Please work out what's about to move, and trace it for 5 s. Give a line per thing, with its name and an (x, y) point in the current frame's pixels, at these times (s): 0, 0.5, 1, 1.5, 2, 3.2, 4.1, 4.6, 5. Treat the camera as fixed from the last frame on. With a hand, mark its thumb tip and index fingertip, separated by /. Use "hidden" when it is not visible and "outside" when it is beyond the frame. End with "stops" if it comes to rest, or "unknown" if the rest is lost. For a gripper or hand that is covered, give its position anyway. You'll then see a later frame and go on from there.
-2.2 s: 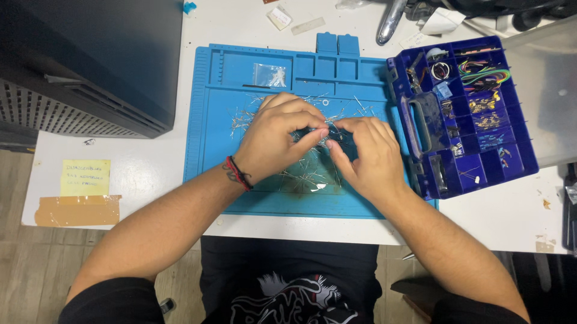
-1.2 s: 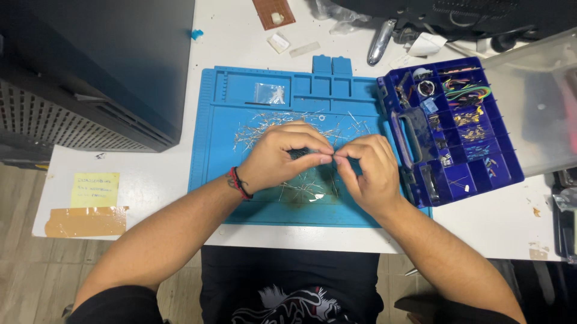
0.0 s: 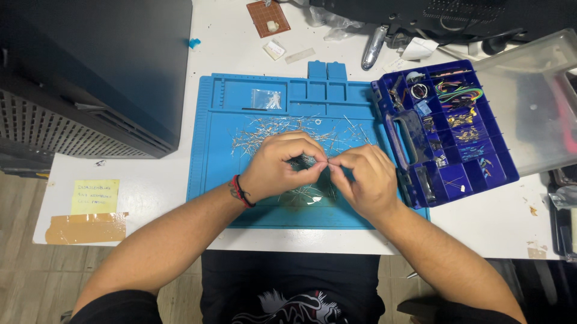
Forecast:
small resistor with wire leads: (328, 162) (322, 153) (333, 167) (380, 158) hidden hidden hidden hidden hidden
small resistor with wire leads: hidden hidden hidden hidden hidden (325, 154) (419, 138) hidden hidden
left hand: (324, 163)/(326, 165) (320, 153)/(319, 154) (329, 168)/(331, 170) (328, 168)/(326, 149) (307, 139)/(315, 133) (325, 165)/(326, 149) (320, 141)/(317, 141) (284, 125)/(302, 122) (292, 162)/(290, 156)
right hand: (331, 161)/(334, 162) (556, 298)/(496, 223) (335, 166)/(335, 164) (398, 147)/(387, 155) (504, 143)/(504, 134) (335, 154)/(333, 155) (433, 133)/(435, 133) (490, 144)/(492, 132) (317, 170)/(317, 161)

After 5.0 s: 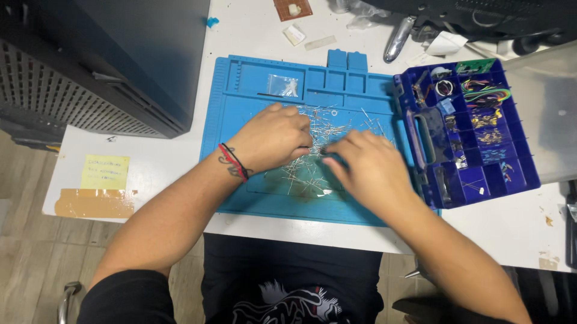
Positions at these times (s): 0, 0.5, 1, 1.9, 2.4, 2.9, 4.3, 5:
small resistor with wire leads: hidden hidden (337, 135) (340, 144) (508, 145) hidden hidden hidden
left hand: (305, 152)/(303, 146) (300, 149)/(300, 148) (328, 138)/(330, 136) (337, 146)/(342, 144) (319, 111)/(321, 111) (307, 108)/(319, 104) (338, 152)/(338, 148) (335, 139)/(338, 137)
right hand: (331, 163)/(331, 153) (316, 153)/(318, 150) (342, 140)/(344, 140) (346, 147)/(348, 146) (523, 143)/(526, 143) (500, 143)/(509, 132) (348, 153)/(348, 152) (351, 145)/(353, 144)

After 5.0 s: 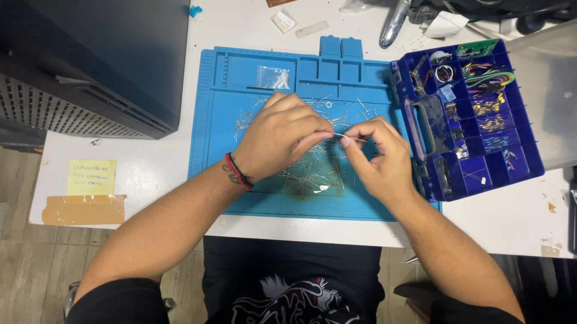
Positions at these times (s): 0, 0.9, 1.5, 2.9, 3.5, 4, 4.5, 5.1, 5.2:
small resistor with wire leads: (341, 135) (345, 135) (509, 128) hidden hidden hidden hidden hidden hidden
left hand: (329, 133)/(332, 131) (327, 129)/(331, 132) (326, 121)/(323, 127) (334, 137)/(335, 135) (341, 149)/(338, 146) (344, 162)/(347, 157) (341, 156)/(346, 150) (345, 164)/(351, 159) (344, 163)/(349, 160)
right hand: (346, 138)/(348, 137) (351, 139)/(354, 141) (520, 130)/(525, 123) (471, 120)/(476, 118) (485, 109)/(493, 95) (350, 160)/(347, 160) (353, 152)/(352, 153) (353, 159)/(354, 160) (353, 159)/(353, 161)

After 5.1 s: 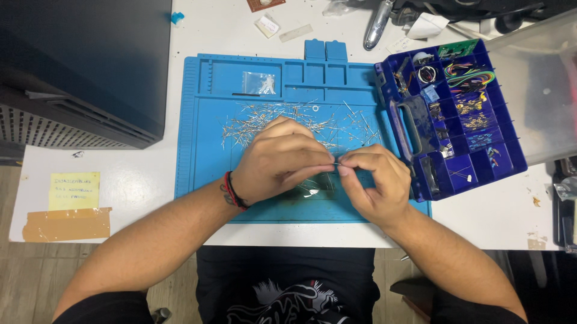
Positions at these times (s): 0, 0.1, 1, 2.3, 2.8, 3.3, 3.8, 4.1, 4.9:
small resistor with wire leads: hidden hidden hidden hidden hidden hidden (441, 122) (501, 129) hidden
left hand: (331, 168)/(337, 164) (330, 167)/(335, 164) (326, 169)/(329, 168) (322, 145)/(320, 140) (314, 140)/(316, 134) (329, 170)/(332, 168) (334, 167)/(330, 166) (335, 161)/(340, 163) (332, 161)/(335, 154)
right hand: (339, 162)/(341, 164) (339, 163)/(340, 165) (334, 165)/(338, 169) (465, 110)/(475, 99) (363, 144)/(363, 149) (355, 146)/(361, 147) (465, 121)/(450, 122) (523, 127)/(515, 127) (338, 160)/(338, 158)

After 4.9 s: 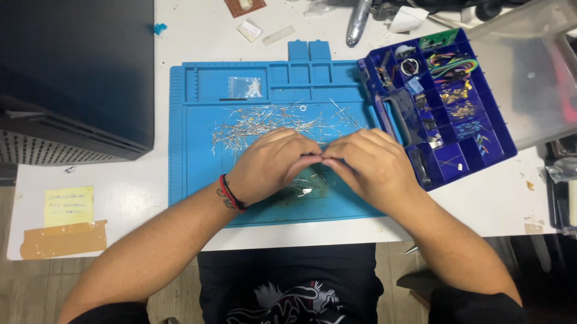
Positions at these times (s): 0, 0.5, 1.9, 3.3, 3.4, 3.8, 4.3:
small resistor with wire leads: (322, 157) (325, 161) (483, 120) hidden hidden hidden hidden
left hand: (319, 159)/(321, 151) (319, 160)/(322, 157) (315, 161)/(309, 150) (263, 110)/(270, 99) (264, 109)/(269, 98) (296, 135)/(296, 121) (296, 130)/(301, 127)
right hand: (325, 157)/(325, 155) (327, 156)/(327, 159) (495, 120)/(496, 119) (294, 155)/(291, 129) (291, 154)/(286, 137) (299, 129)/(296, 125) (308, 129)/(309, 125)

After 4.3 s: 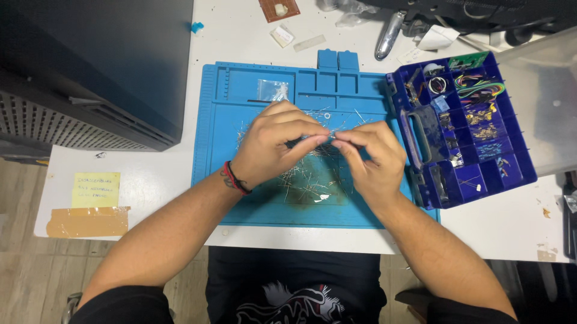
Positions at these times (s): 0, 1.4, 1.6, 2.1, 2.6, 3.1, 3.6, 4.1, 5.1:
left hand: (324, 137)/(330, 135) (327, 158)/(328, 148) (324, 178)/(299, 172) (201, 249)/(191, 258) (300, 132)/(298, 124) (299, 97)/(297, 90) (304, 108)/(300, 102) (310, 113)/(305, 109) (282, 106)/(294, 113)
right hand: (334, 137)/(336, 133) (512, 128)/(508, 112) (538, 141)/(541, 128) (502, 205)/(502, 196) (334, 116)/(338, 112) (330, 119)/(337, 117) (335, 114)/(340, 112) (330, 122)/(333, 124) (484, 110)/(467, 103)

